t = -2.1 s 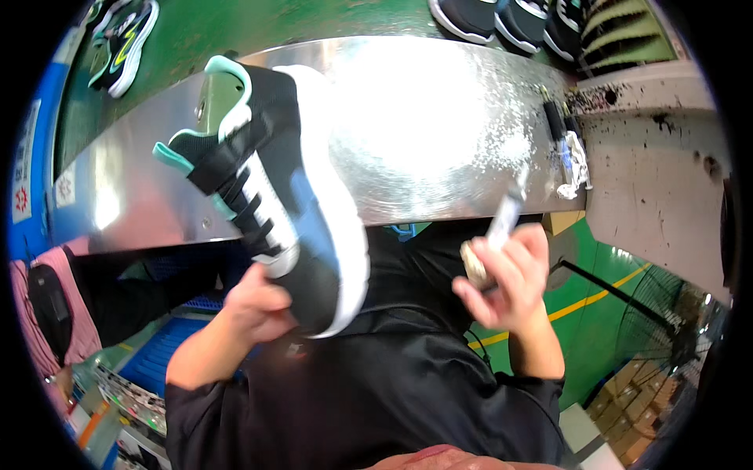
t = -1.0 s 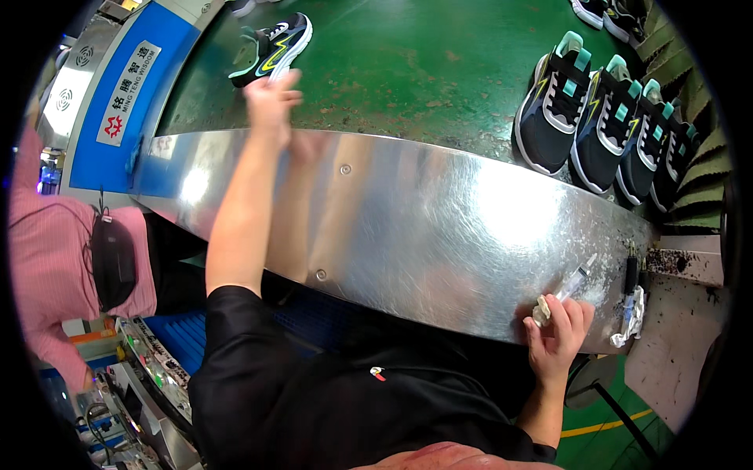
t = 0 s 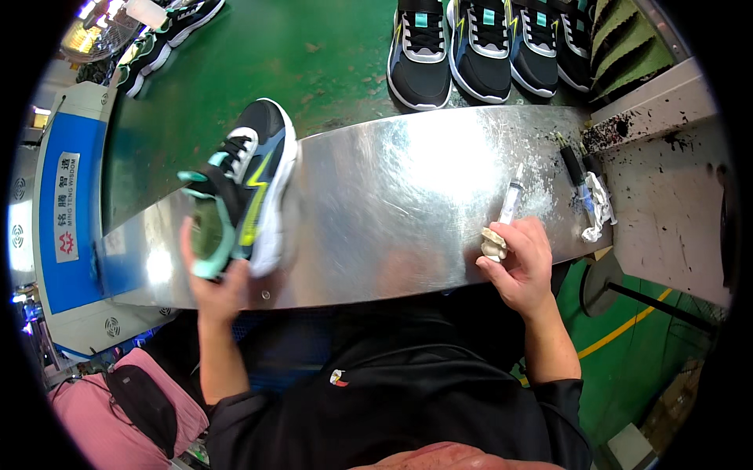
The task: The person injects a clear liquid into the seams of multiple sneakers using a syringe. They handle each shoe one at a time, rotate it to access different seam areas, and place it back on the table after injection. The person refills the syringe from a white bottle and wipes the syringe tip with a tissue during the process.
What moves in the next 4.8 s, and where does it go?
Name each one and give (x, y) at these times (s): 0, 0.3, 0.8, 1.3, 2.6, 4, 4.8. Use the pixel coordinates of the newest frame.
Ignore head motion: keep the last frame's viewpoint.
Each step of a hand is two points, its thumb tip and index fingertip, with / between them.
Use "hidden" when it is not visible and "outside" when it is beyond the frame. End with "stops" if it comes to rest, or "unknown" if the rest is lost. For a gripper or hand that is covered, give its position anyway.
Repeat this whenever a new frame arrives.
black sneaker with mint trim: (244, 188) (277, 193) (295, 193) (332, 241) (339, 244) (316, 230) (317, 236)
clear syringe with wrapped grip: (508, 207) (527, 237) (529, 257) (457, 285) (400, 283) (434, 296) (444, 313)
left hand: (243, 260)/(197, 222) (220, 202)/(211, 171) (260, 111)/(271, 104) (255, 228)/(247, 144) (267, 261)/(244, 149) (228, 166)/(255, 146) (230, 151)/(235, 172)
right hand: (482, 258)/(496, 227) (507, 281)/(519, 250) (523, 312)/(528, 269) (587, 453)/(508, 351) (517, 447)/(450, 341) (502, 377)/(457, 331) (488, 381)/(460, 343)

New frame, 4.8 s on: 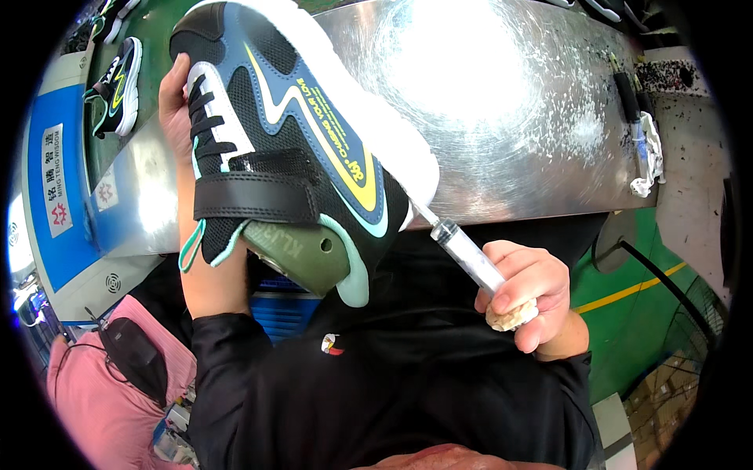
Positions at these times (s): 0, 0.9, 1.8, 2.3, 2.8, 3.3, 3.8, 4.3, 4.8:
black sneaker with mint trim: (300, 147) (283, 194) (303, 208) (297, 213) (331, 216) (383, 201) (398, 171) (397, 149) (267, 179)
clear syringe with wrapped grip: (471, 258) (414, 230) (411, 253) (404, 289) (480, 370) (547, 381) (528, 345) (525, 338) (539, 146)
left hand: (187, 56)/(190, 79) (208, 258)/(207, 217) (287, 320)/(302, 248) (320, 334)/(371, 267) (374, 318)/(390, 308) (445, 287)/(478, 255) (483, 253)/(514, 222) (480, 233)/(519, 199) (241, 298)/(258, 240)
right hand: (520, 365)/(490, 306) (426, 342)/(421, 284) (419, 360)/(413, 312) (428, 392)/(414, 348) outside/(480, 429) (501, 468)/(522, 433) (484, 379)/(495, 380) (484, 364)/(498, 368) (507, 212)/(520, 181)

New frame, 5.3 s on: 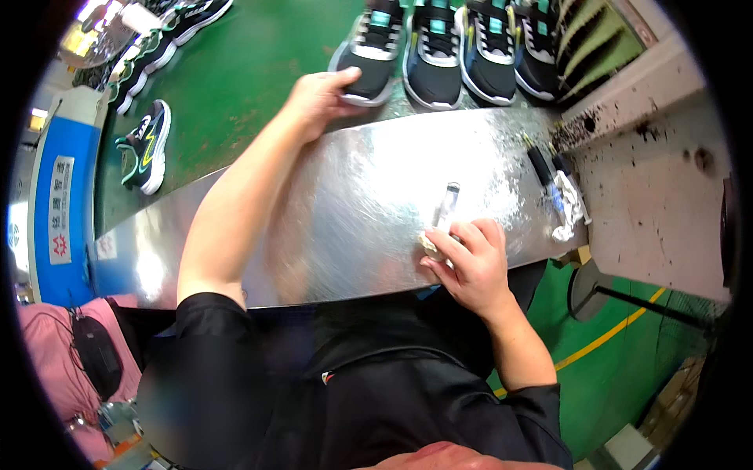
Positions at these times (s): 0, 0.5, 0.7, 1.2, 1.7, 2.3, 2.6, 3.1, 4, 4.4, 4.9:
black sneaker with mint trim: (368, 53) (384, 58) stops
black sneaker with mint trim: (145, 147) (145, 147) (156, 138) (176, 163) (259, 205) (289, 221) (301, 245) (322, 259) (308, 249) (293, 246) (285, 239)
clear syringe with wrapped grip: (445, 211) (455, 213) (464, 204) (460, 209) (496, 238) (464, 249) (345, 259) (255, 262) (322, 248) (352, 252) (367, 272)
left hand: (353, 68)/(360, 81) (150, 179)/(142, 186) (162, 155)/(138, 156) (159, 195)/(149, 173) (203, 203)/(197, 174) (223, 177)/(237, 132) (229, 235)/(227, 158) (238, 276)/(235, 186) (236, 246)/(224, 160) (225, 217)/(234, 160) (213, 198)/(238, 158)
right hand: (435, 261)/(434, 234) (435, 259)/(440, 231) (439, 255)/(448, 226) (435, 256)/(443, 228) (479, 284)/(488, 251) (475, 342)/(479, 268) (481, 443)/(376, 315) (285, 442)/(248, 309) (416, 344)/(348, 284) (438, 324)/(390, 281) (441, 352)/(394, 308)

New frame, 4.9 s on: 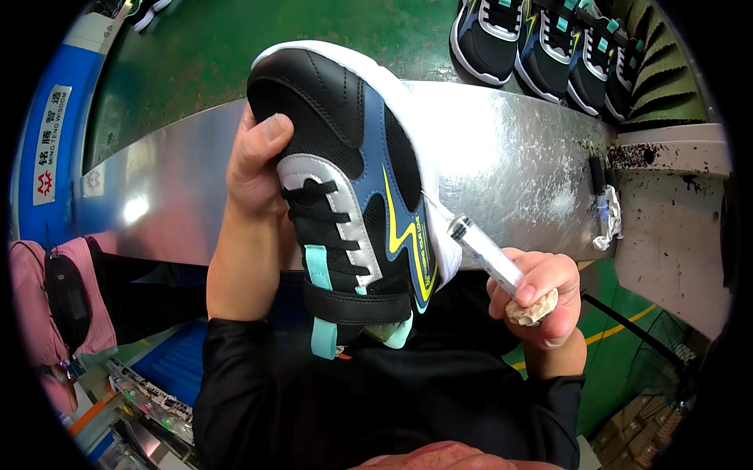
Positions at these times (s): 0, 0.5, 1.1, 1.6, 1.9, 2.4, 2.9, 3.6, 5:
black sneaker with mint trim: (351, 194) (354, 195) (355, 200) (319, 213) (301, 220) (334, 251) (333, 246) (338, 257) (439, 234)
clear syringe with wrapped grip: (487, 255) (479, 289) (474, 307) (460, 297) (437, 284) (433, 281) (430, 295) (451, 353) (511, 355)
left hand: (275, 123)/(318, 77) (248, 91)/(309, 73) (268, 79)/(291, 81) (211, 143)/(240, 132) (207, 224)/(214, 198) (291, 337)/(303, 275) (311, 350)/(327, 290) (354, 350)/(380, 322) (479, 287)/(505, 269)
right hand: (567, 347)/(513, 299) (537, 369)/(499, 329) (509, 380)/(488, 342) (477, 371)/(469, 333) (448, 359)/(446, 325) (435, 356)/(437, 323) (433, 374)/(434, 339) (472, 425)/(461, 391) (472, 387)/(488, 381)

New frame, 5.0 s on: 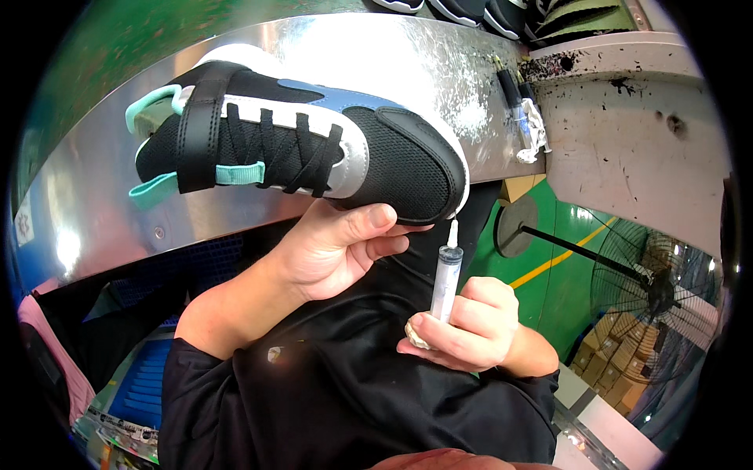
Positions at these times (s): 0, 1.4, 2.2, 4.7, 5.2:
black sneaker with mint trim: (300, 141) (237, 98) outside stops
clear syringe with wrapped grip: (445, 286) (440, 192) (413, 225) (424, 117) (457, 117)
left hand: (377, 207)/(409, 184) (223, 183)/(242, 125) (414, 154)/(437, 175) unknown
right hand: (410, 332)/(424, 320) (418, 257)/(427, 221) (403, 298)/(399, 272) (422, 148)/(424, 113) (464, 138)/(454, 114)

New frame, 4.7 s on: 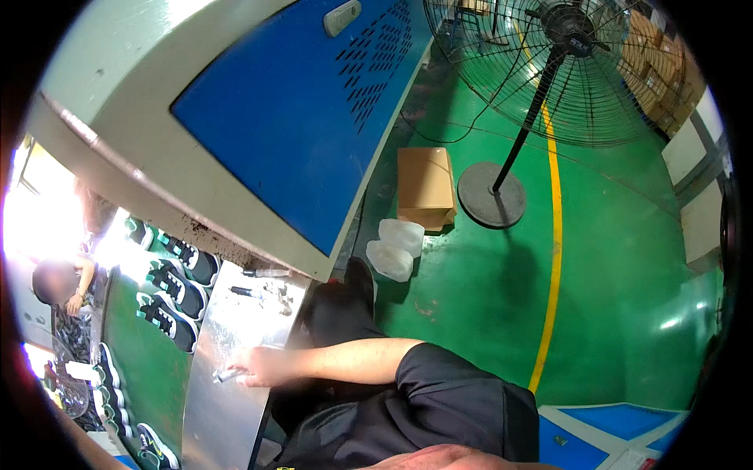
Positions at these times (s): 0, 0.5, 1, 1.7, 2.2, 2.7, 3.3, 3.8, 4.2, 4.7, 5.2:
clear syringe with wrapped grip: (229, 374) (230, 362) (155, 417) (179, 421) (245, 413) (253, 409) (265, 415) (276, 416) (280, 415) (281, 415) (288, 412)
white plastic bottle: hidden (158, 413) (199, 437) (206, 440) (218, 451) (217, 445) (217, 441) (207, 440) (197, 437) stops
right hand: (244, 381)/(231, 369) (238, 366)/(230, 360) (164, 423)/(146, 406) (186, 417)/(173, 414) (261, 411)/(237, 402) (267, 407)/(263, 397) (279, 411)/(278, 402) (290, 414)/(293, 405) (296, 413)/(300, 406) (292, 417)/(287, 410) (297, 414)/(316, 409)

